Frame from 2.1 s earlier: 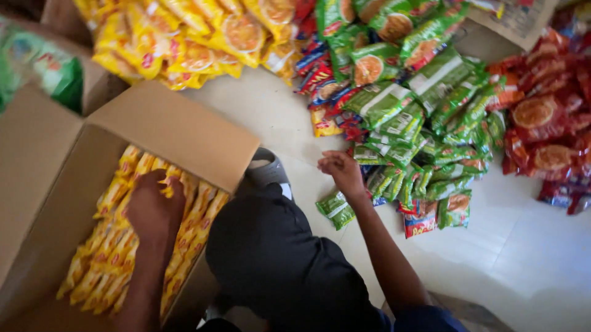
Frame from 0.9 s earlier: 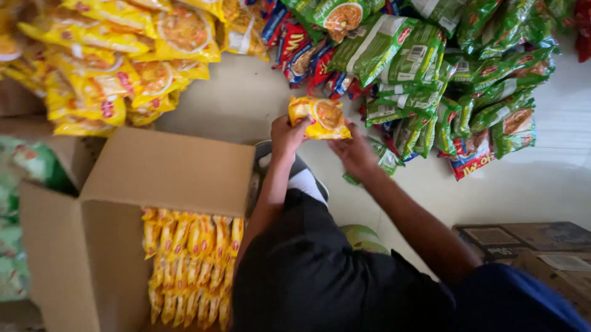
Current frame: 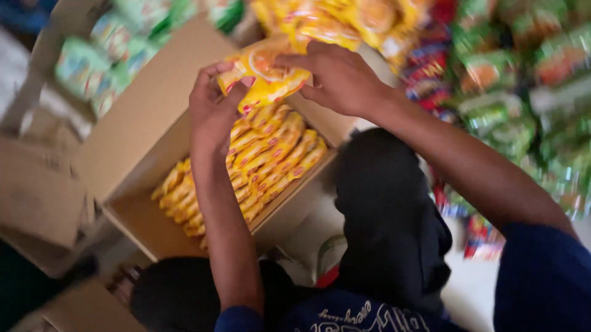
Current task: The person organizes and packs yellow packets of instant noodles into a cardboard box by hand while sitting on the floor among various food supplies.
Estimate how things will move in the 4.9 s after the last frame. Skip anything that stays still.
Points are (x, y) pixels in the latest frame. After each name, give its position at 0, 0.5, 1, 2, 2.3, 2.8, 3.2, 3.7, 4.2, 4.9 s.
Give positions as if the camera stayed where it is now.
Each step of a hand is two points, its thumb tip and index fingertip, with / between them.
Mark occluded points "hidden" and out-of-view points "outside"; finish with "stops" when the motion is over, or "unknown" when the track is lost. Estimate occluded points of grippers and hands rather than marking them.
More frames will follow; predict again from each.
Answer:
yellow instant noodle packet: (265, 74) (259, 137) (275, 125) (278, 128) (277, 136) stops
yellow instant noodle packet: (374, 17) (374, 17) (374, 17) (374, 17) (374, 17) (374, 17) outside outside (353, 38) (257, 130)
left hand: (250, 80)/(236, 67) (239, 138)/(248, 143) (263, 136)/(261, 131) (258, 120)/(260, 113) (249, 117)/(248, 105) (330, 61)/(330, 52) (423, 2)/outside outside (317, 20)/(325, 26) (216, 130)/(229, 128)
right hand: (305, 97)/(280, 52) (262, 121)/(260, 119) (281, 126)/(275, 123) (246, 107)/(242, 102) (256, 88)/(246, 80) (376, 39)/(377, 30) outside (422, 0)/outside (356, 66)/(363, 13) (235, 153)/(211, 141)

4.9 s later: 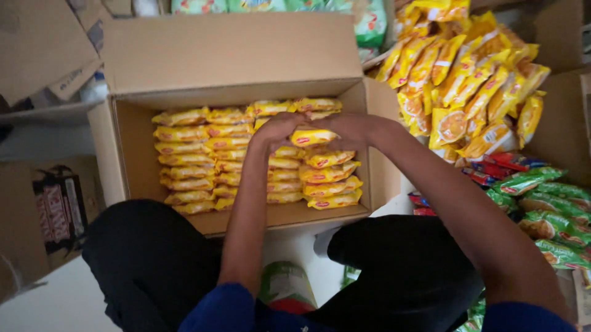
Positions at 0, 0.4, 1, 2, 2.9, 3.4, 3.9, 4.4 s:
yellow instant noodle packet: (314, 136) (322, 146) (325, 144) (326, 137) (343, 139) (345, 141) hidden hidden
left hand: (308, 115)/(313, 121) (320, 128)/(318, 135) (331, 164)/(325, 129) (331, 135)/(311, 111) (349, 131)/(343, 124) (349, 138)/(345, 131) (343, 141)/(343, 136) (471, 79)/(472, 73)
right hand: (322, 149)/(305, 122) (344, 154)/(324, 137) (342, 150)/(328, 132) (354, 157)/(328, 119) (355, 126)/(344, 107) (357, 125)/(345, 108) (352, 125)/(348, 113) (491, 82)/(499, 61)

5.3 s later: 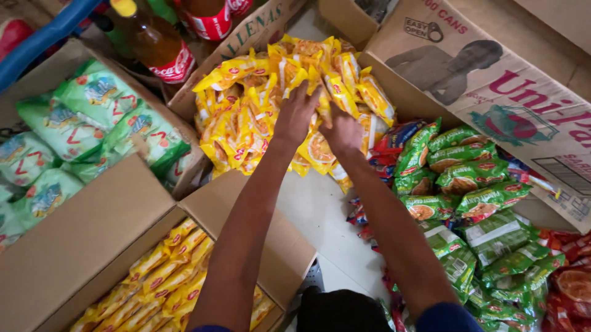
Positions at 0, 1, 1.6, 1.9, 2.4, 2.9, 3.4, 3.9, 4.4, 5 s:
yellow instant noodle packet: (320, 100) (232, 223) (160, 267) (179, 255) (182, 252) (183, 256) (188, 252) (192, 246) (185, 250) hidden
left hand: (307, 113)/(316, 87) (196, 259)/(187, 229) (149, 294)/(137, 275) (170, 278)/(166, 257) (174, 276)/(170, 251) (180, 291)/(167, 262) (184, 287)/(170, 252) (194, 283)/(184, 246) (189, 288)/(184, 252) (199, 202)/(196, 198)
right hand: (321, 126)/(331, 104) (239, 252)/(231, 226) (158, 281)/(148, 269) (177, 257)/(170, 252) (189, 254)/(176, 254) (168, 268)/(154, 262) (162, 268)/(146, 258) (155, 269)/(152, 264) (161, 265)/(150, 256) (257, 187)/(260, 183)

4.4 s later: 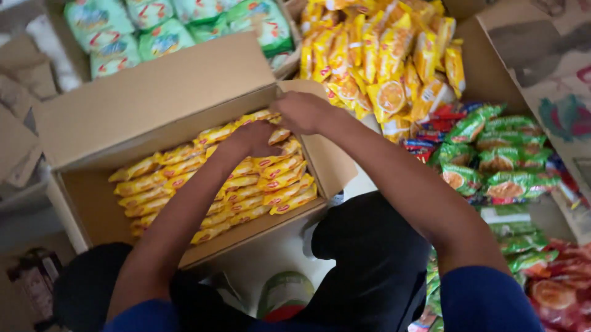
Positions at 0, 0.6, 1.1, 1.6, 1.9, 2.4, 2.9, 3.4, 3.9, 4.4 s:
yellow instant noodle packet: (279, 136) hidden hidden hidden hidden hidden (268, 145) stops
yellow instant noodle packet: (393, 48) (393, 48) (410, 53) (405, 55) (408, 69) (370, 87) (253, 121) (264, 133) stops
left hand: (286, 158)/(283, 133) (338, 81)/(334, 79) (408, 39)/(422, 25) (399, 55)/(423, 39) (411, 49)/(425, 36) (356, 79)/(355, 60) (235, 133)/(220, 129) (254, 140)/(247, 133) (251, 142)/(253, 127) (259, 138)/(260, 119)
right hand: (285, 122)/(275, 114) (364, 102)/(367, 100) (402, 73)/(433, 49) (398, 72)/(427, 49) (416, 83)/(431, 59) (387, 102)/(399, 73) (277, 130)/(265, 110) (280, 127)/(271, 123) (279, 133)/(272, 127) (287, 136)/(280, 124)

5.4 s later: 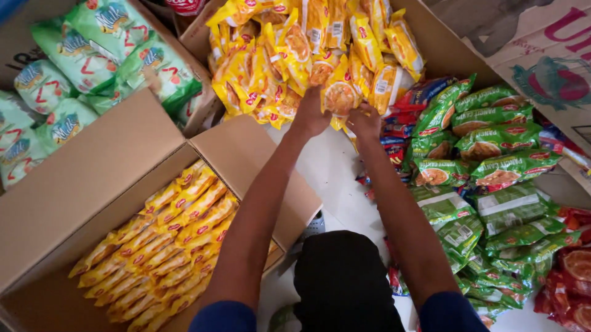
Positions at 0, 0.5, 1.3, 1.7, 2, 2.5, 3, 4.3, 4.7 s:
yellow instant noodle packet: (340, 94) (334, 94) (327, 130) (170, 190) (141, 197) (174, 171) (172, 176) hidden hidden
left hand: (327, 110)/(318, 84) (331, 124)/(329, 113) (297, 181)/(290, 145) (152, 211)/(140, 189) (136, 216)/(123, 207) (166, 176)/(169, 169) (172, 180)/(166, 169) (244, 161)/(234, 147) (306, 150)/(302, 141)
right hand: (349, 112)/(360, 104) (347, 112)/(350, 109) (327, 153)/(327, 138) (193, 207)/(159, 183) (161, 197)/(142, 184) (191, 169)/(194, 168) (180, 170)/(182, 168) (267, 122)/(264, 109) (313, 155)/(308, 153)

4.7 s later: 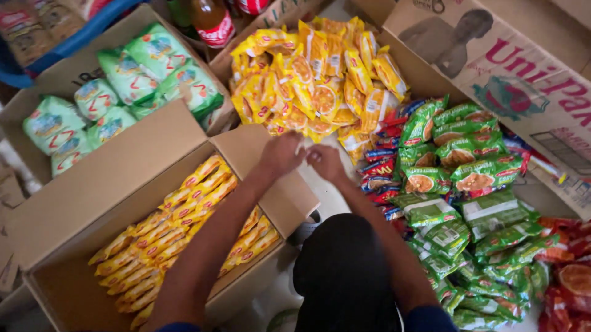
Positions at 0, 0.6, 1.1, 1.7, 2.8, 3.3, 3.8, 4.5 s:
yellow instant noodle packet: (324, 100) (324, 100) (318, 90) (316, 136) (187, 265) (220, 264) (218, 268) hidden
left hand: (303, 151)/(300, 144) (322, 145)/(317, 132) (312, 106)/(301, 92) (305, 118)/(291, 112) (174, 258)/(173, 258) (220, 270)/(219, 271) (217, 276)/(215, 272) (191, 263)/(193, 248)
right hand: (310, 158)/(306, 157) (322, 145)/(327, 137) (314, 99)/(334, 96) (328, 141)/(336, 122) (193, 279)/(168, 262) (222, 274)/(203, 270) (223, 272)/(221, 267) (169, 272)/(169, 264)

